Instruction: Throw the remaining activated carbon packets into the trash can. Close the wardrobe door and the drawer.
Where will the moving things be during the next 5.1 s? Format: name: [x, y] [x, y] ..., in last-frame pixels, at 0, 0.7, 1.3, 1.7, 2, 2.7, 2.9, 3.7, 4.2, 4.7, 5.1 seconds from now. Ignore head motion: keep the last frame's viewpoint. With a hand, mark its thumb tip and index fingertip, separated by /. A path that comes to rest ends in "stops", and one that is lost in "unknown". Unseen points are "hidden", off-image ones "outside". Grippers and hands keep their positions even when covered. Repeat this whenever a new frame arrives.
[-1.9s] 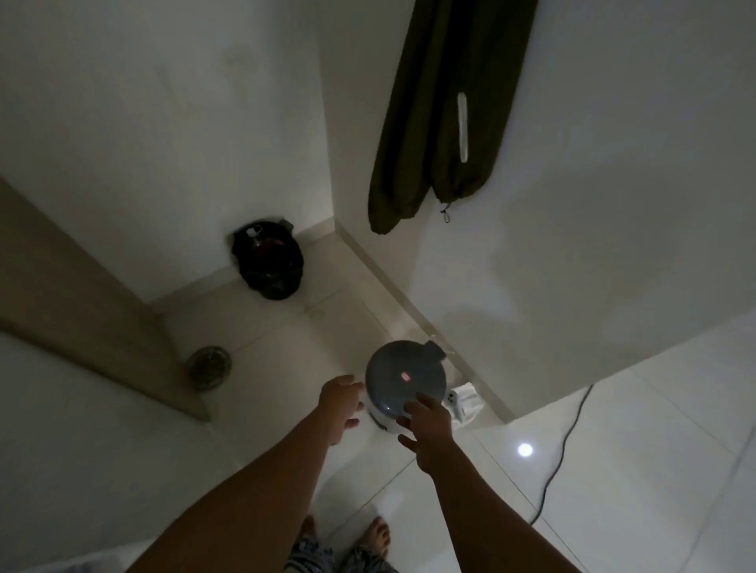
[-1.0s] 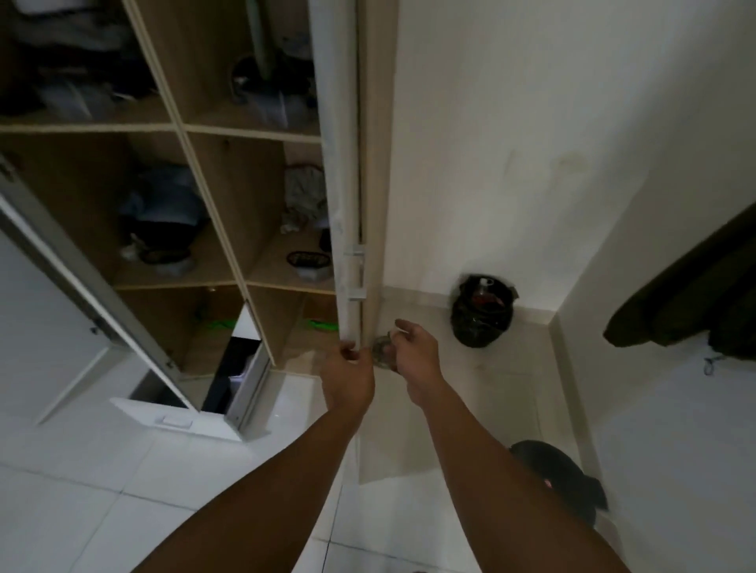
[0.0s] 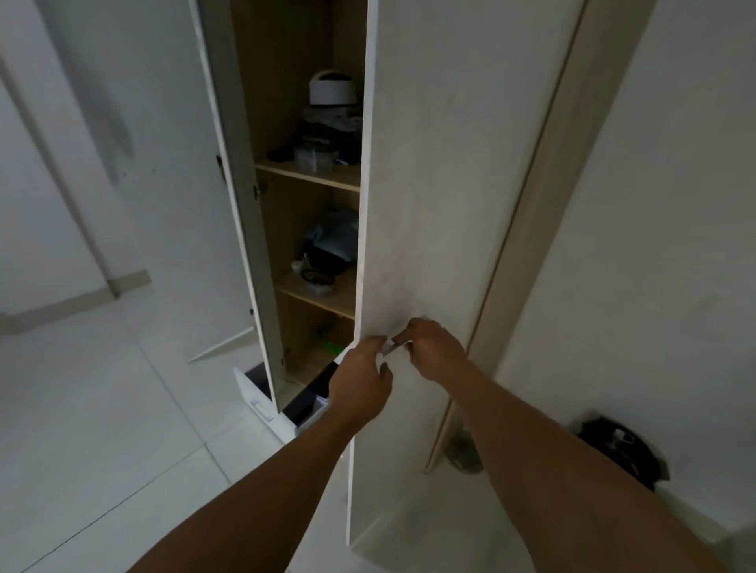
plain white wardrobe door: [431, 236] [424, 194] [450, 177] [466, 197] [472, 205] [480, 196] [478, 191] [485, 193] stops
mirrored wardrobe door: [242, 213] [242, 213] [242, 213] [242, 213] [242, 213] [242, 213] [242, 213] [242, 213] [242, 213] [318, 161] [301, 154]
left hand: [389, 362]/[386, 338] [334, 290]/[335, 287] [335, 268]/[340, 257] [354, 248]/[361, 221] [361, 240]/[367, 217] [357, 249]/[367, 220] [356, 252]/[366, 222] [300, 230]/[305, 199] [238, 195]/[236, 178] [231, 178]/[224, 179] [205, 164]/[201, 169]
right hand: [407, 348]/[394, 341] [361, 283]/[366, 292] [366, 249]/[366, 255] [380, 240]/[377, 240] [385, 235]/[383, 238] [382, 240]/[385, 230] [384, 240]/[387, 228] [332, 222]/[333, 204] [261, 173]/[266, 162] [202, 108]/[217, 86] [180, 106]/[200, 61]

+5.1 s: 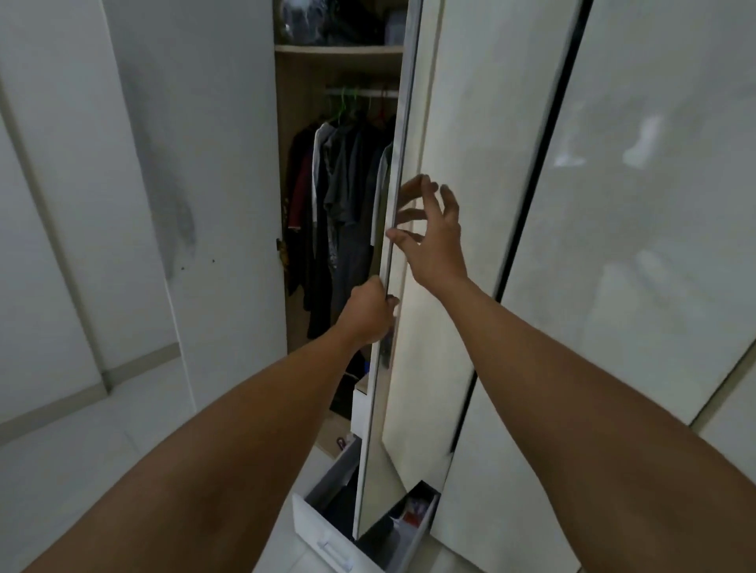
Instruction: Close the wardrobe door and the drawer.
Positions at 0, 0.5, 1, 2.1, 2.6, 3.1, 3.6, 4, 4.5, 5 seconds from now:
mirrored wardrobe door: [449, 260] [418, 229] [413, 206] [409, 197] [428, 185] [427, 177] [422, 187] stops
white wardrobe door with blue sticker: [213, 219] [213, 219] [213, 219] [213, 219] [213, 219] [213, 219] [213, 219] [213, 219] [215, 164] [219, 158]
left hand: [394, 294]/[384, 299] [354, 261]/[344, 257] [350, 239]/[343, 241] [361, 225]/[360, 224] [377, 222]/[377, 219] [368, 225]/[373, 220] [330, 226]/[334, 212] [249, 211]/[256, 201] [141, 164]/[138, 158] [147, 153]/[150, 154]
right hand: [389, 231]/[426, 179] [339, 214]/[371, 172] [337, 198]/[363, 166] [357, 195]/[372, 166] [372, 188]/[385, 160] [366, 189]/[383, 172] [333, 208]/[346, 194] [259, 209]/[274, 193] [163, 168]/[180, 159] [131, 188]/[162, 183]

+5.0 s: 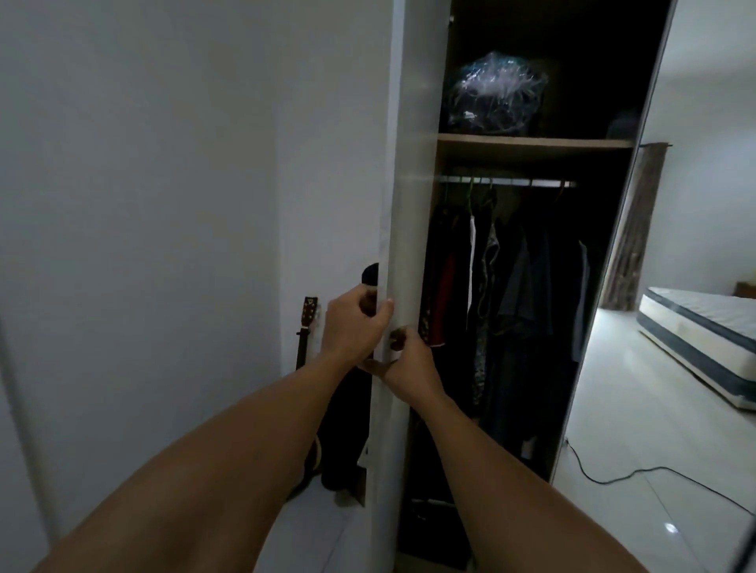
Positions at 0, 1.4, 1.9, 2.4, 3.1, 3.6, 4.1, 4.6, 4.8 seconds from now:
white wardrobe door with blue sticker: [402, 278] [491, 280] [489, 277] [485, 282] [487, 272] [490, 351] stops
left hand: [390, 299]/[385, 299] [560, 345]/[566, 295] [563, 342]/[562, 294] [550, 346]/[557, 297] [551, 337]/[561, 295] [549, 381]/[544, 339] [553, 505]/[540, 448] outside/[585, 544] outside/[611, 561]
right hand: [355, 359]/[387, 338] [595, 333]/[592, 339] [586, 324]/[594, 330] [569, 324]/[589, 326] [567, 343]/[583, 315] [585, 364]/[595, 345] [585, 486]/[604, 463] outside outside

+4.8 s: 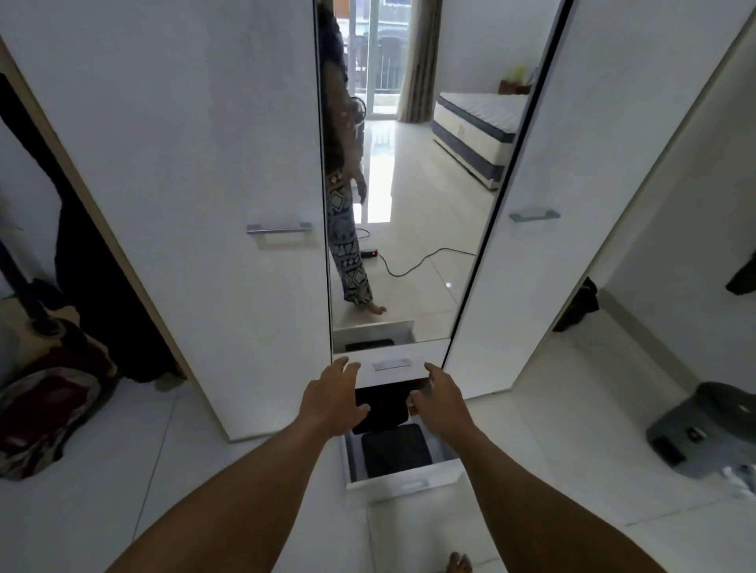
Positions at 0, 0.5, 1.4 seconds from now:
left hand: [370, 404]/[356, 358] [423, 373]/[404, 349] [407, 489]/[393, 494]
right hand: [413, 393]/[417, 373] [457, 368]/[455, 356] [425, 488]/[430, 484]

